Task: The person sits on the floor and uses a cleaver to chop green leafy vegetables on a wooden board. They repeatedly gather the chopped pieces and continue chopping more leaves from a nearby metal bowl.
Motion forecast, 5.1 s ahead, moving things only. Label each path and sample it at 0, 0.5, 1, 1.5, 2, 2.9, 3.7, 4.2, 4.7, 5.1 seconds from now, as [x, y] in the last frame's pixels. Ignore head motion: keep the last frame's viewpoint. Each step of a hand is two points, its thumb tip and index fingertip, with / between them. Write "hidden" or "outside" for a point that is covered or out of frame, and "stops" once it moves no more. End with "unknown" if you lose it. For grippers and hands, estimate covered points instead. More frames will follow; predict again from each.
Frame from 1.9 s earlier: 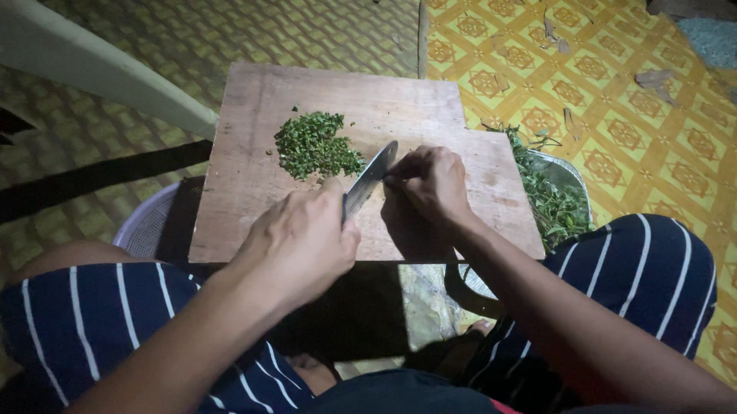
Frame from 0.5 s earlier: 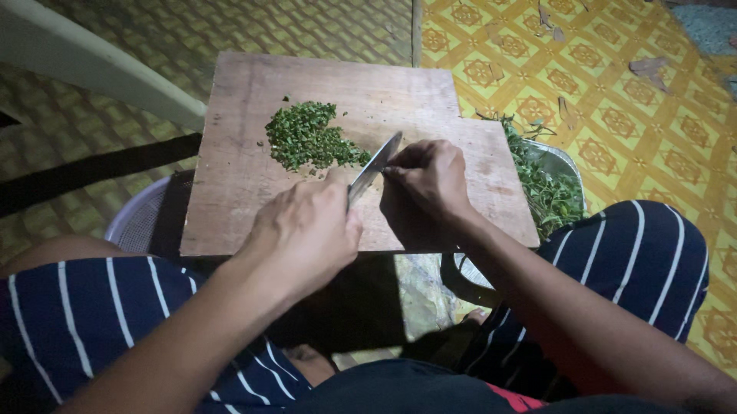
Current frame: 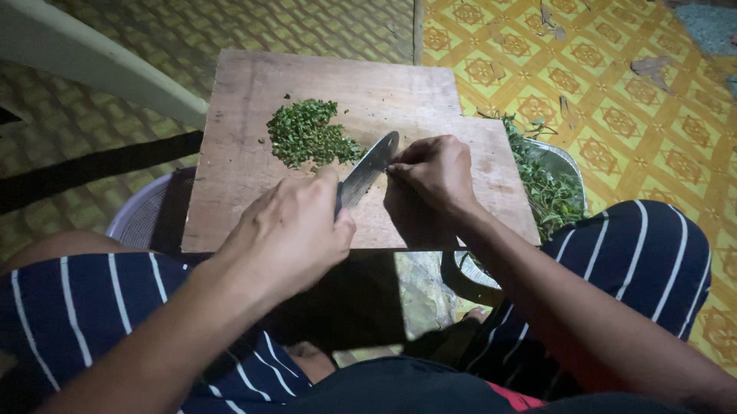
cleaver with black handle: [359, 182] [361, 170] [378, 171] [377, 173] [375, 185] [387, 170] [360, 174] [366, 179] [364, 182] [369, 173]
left hand: [336, 215]/[323, 201] [353, 192]/[332, 181] [358, 201]/[346, 191] [360, 201]/[346, 191] [348, 227]/[338, 210] [365, 206]/[352, 195] [346, 206]/[334, 199] [348, 218]/[331, 205] [346, 216]/[329, 204] [356, 204]/[336, 195]
right hand: [395, 168]/[399, 159] [402, 170]/[401, 157] [399, 171]/[403, 160] [404, 172]/[404, 161] [404, 175]/[411, 165] [410, 177]/[413, 169] [415, 180]/[408, 168] [405, 175]/[404, 162] [402, 173]/[405, 165] [410, 179]/[404, 165]

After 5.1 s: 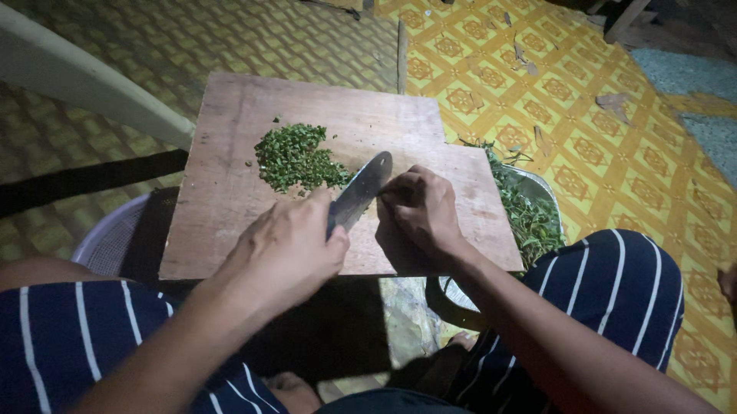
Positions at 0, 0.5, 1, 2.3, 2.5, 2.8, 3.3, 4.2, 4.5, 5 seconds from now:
cleaver with black handle: [354, 198] [357, 206] [324, 197] [339, 198] [339, 204] [351, 203] [316, 176] [336, 201] stops
left hand: [341, 229]/[321, 220] [335, 242]/[324, 236] [309, 223]/[298, 217] [328, 217]/[309, 218] [332, 217]/[320, 217] [347, 217]/[333, 221] [310, 193]/[293, 186] [326, 212]/[319, 217] [323, 215]/[318, 221] [323, 212]/[317, 223]
right hand: [394, 201]/[389, 187] [390, 195]/[391, 186] [378, 185]/[381, 167] [395, 191]/[391, 184] [401, 197]/[393, 188] [403, 189]/[400, 180] [400, 193]/[398, 183] [389, 189]/[393, 183] stops

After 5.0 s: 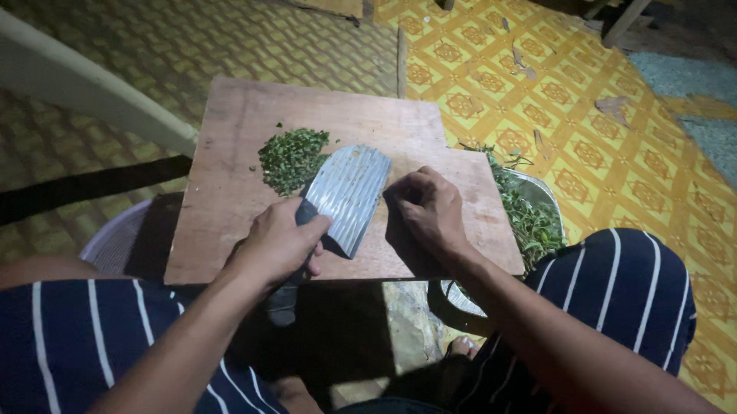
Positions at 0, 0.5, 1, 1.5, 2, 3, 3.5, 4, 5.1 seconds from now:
cleaver with black handle: [339, 204] [331, 203] [332, 204] [337, 204] [363, 193] [327, 189] [338, 193] [352, 184] [371, 189]
left hand: [328, 218]/[321, 228] [323, 219]/[319, 229] [326, 219]/[320, 230] [331, 222]/[325, 222] [364, 212]/[347, 199] [322, 208]/[305, 200] [334, 216]/[317, 203] [354, 215]/[332, 198] [459, 247]/[456, 215]
right hand: [396, 197]/[394, 189] [397, 200]/[392, 190] [398, 201]/[395, 190] [397, 200]/[394, 189] [399, 198]/[396, 189] [397, 200]/[394, 194] [397, 200]/[393, 193] [404, 200]/[397, 192] [565, 206]/[566, 201]

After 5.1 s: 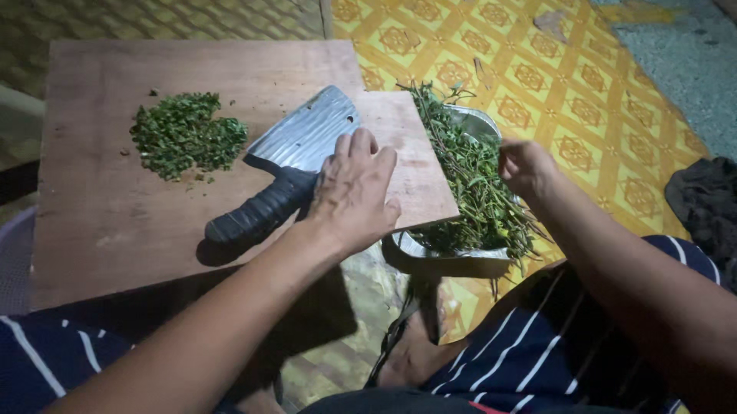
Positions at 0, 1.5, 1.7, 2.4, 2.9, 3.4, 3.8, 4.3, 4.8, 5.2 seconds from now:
cleaver with black handle: [294, 158] [294, 158] [294, 158] [294, 158] [297, 155] [302, 149] [302, 146] [308, 149] [301, 150] [268, 150]
long leafy green sprig: hidden [474, 134] [466, 112] [499, 85] [484, 82] [421, 94] [406, 95] [419, 117] [433, 152] [443, 156]
left hand: [392, 204]/[383, 170] [376, 221]/[372, 195] [370, 237]/[364, 210] [344, 248]/[339, 230] [293, 208]/[290, 191] [282, 208]/[263, 167] [286, 208]/[262, 168] [297, 201]/[265, 176] [278, 186]/[284, 214] [235, 168]/[246, 198]
right hand: [505, 144]/[506, 138] [496, 129]/[484, 122] [504, 83]/[498, 80] [591, 10]/[591, 11] outside outside outside/[392, 4] [371, 50]/[363, 41] [342, 124]/[343, 120] [333, 147]/[331, 141]

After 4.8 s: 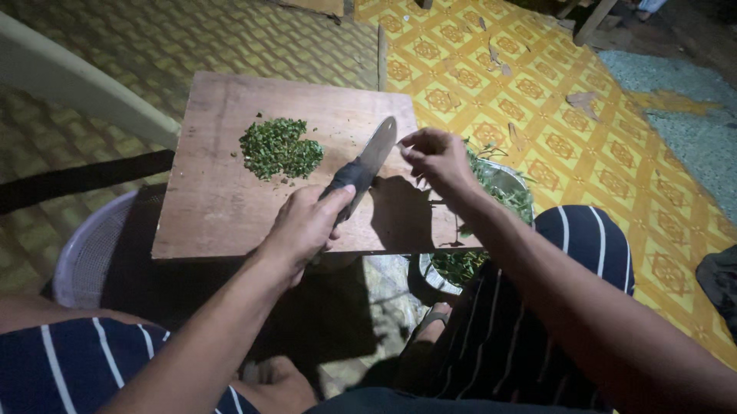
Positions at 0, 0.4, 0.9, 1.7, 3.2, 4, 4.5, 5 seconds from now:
cleaver with black handle: [365, 166] [338, 162] [313, 151] [315, 167] [331, 160] [306, 151] [299, 151] [312, 152]
long leafy green sprig: [478, 184] [486, 188] [490, 196] [496, 197] [493, 197] [490, 193] [488, 190] [484, 184]
left hand: [349, 190]/[346, 215] [317, 170]/[318, 197] [289, 166]/[290, 195] [287, 183]/[297, 202] [316, 178]/[296, 158] [288, 168]/[273, 159] [282, 169]/[274, 161] [293, 180]/[283, 172]
right hand: [402, 150]/[402, 147] [391, 167]/[390, 163] [382, 173]/[385, 164] [387, 176]/[391, 167] [374, 186]/[375, 178] [373, 187]/[376, 177] [375, 180]/[373, 172] [371, 164]/[371, 161]

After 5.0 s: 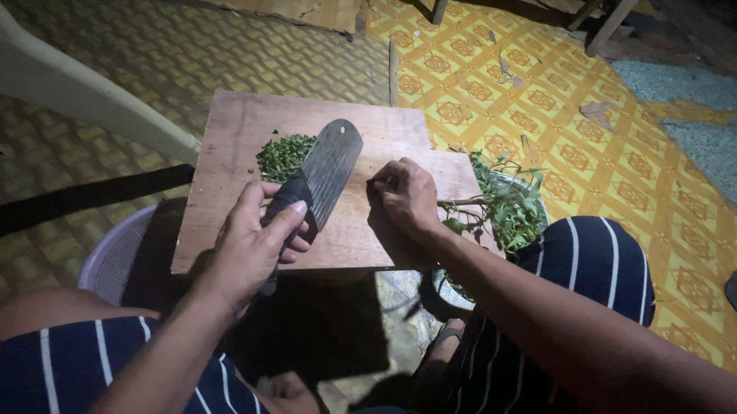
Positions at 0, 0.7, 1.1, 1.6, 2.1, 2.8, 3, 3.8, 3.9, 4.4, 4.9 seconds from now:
cleaver with black handle: [319, 178] [319, 184] [322, 179] [320, 175] [339, 197] [353, 190] [337, 197] [344, 191] [335, 197] [339, 205] [340, 196]
left hand: [300, 206]/[291, 197] [310, 219]/[290, 202] [314, 215]/[290, 204] [307, 210]/[290, 206] [326, 227]/[304, 222] [345, 218]/[321, 212] [326, 228]/[304, 223] [331, 223]/[308, 218] [323, 224]/[301, 210] [326, 233]/[304, 223] [330, 229]/[308, 222]
right hand: [379, 184]/[379, 181] [369, 187]/[371, 184] [365, 189]/[368, 185] [369, 191]/[365, 183] [378, 198]/[366, 184] [376, 200]/[367, 182] [375, 195]/[368, 183] [377, 197]/[368, 183] [374, 195]/[369, 183] [366, 193]/[370, 185] [365, 191]/[370, 183]

